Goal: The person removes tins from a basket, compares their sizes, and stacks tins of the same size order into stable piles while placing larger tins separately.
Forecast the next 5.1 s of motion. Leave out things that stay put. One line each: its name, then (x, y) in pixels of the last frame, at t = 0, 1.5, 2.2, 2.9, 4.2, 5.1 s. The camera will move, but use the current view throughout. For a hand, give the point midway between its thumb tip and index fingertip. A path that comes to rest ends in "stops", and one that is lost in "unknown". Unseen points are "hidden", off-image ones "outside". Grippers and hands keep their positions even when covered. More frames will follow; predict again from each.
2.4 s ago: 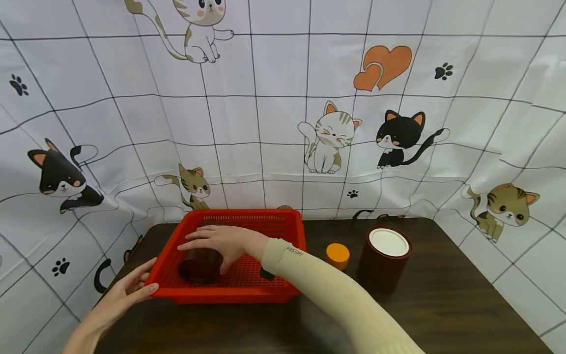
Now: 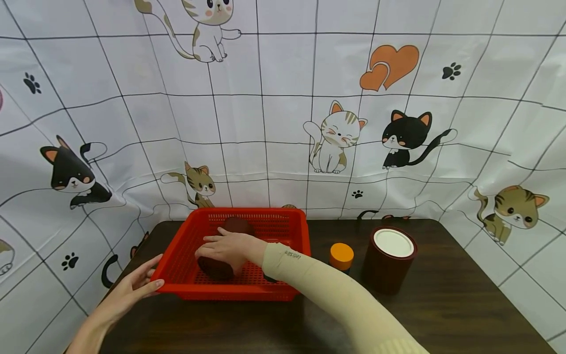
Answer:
dark red tin with dark red top: (225, 251) (233, 235) (245, 230) (264, 222) (329, 199) (394, 191)
right hand: (212, 267) (227, 234) (241, 219) (258, 206) (327, 182) (393, 171)

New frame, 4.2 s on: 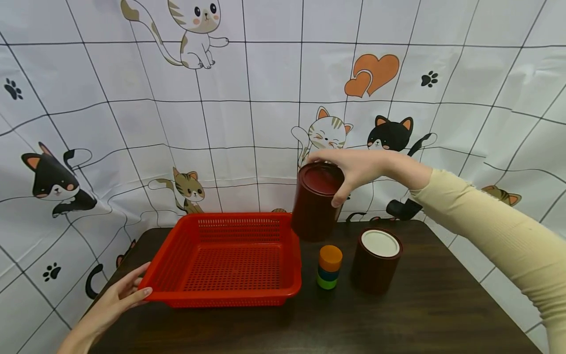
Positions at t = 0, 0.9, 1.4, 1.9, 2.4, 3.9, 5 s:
dark red tin with dark red top: (317, 202) (379, 192) (411, 192) (423, 201) (432, 221) (421, 258) (419, 260)
right hand: (315, 185) (377, 174) (409, 176) (420, 185) (428, 205) (417, 242) (414, 248)

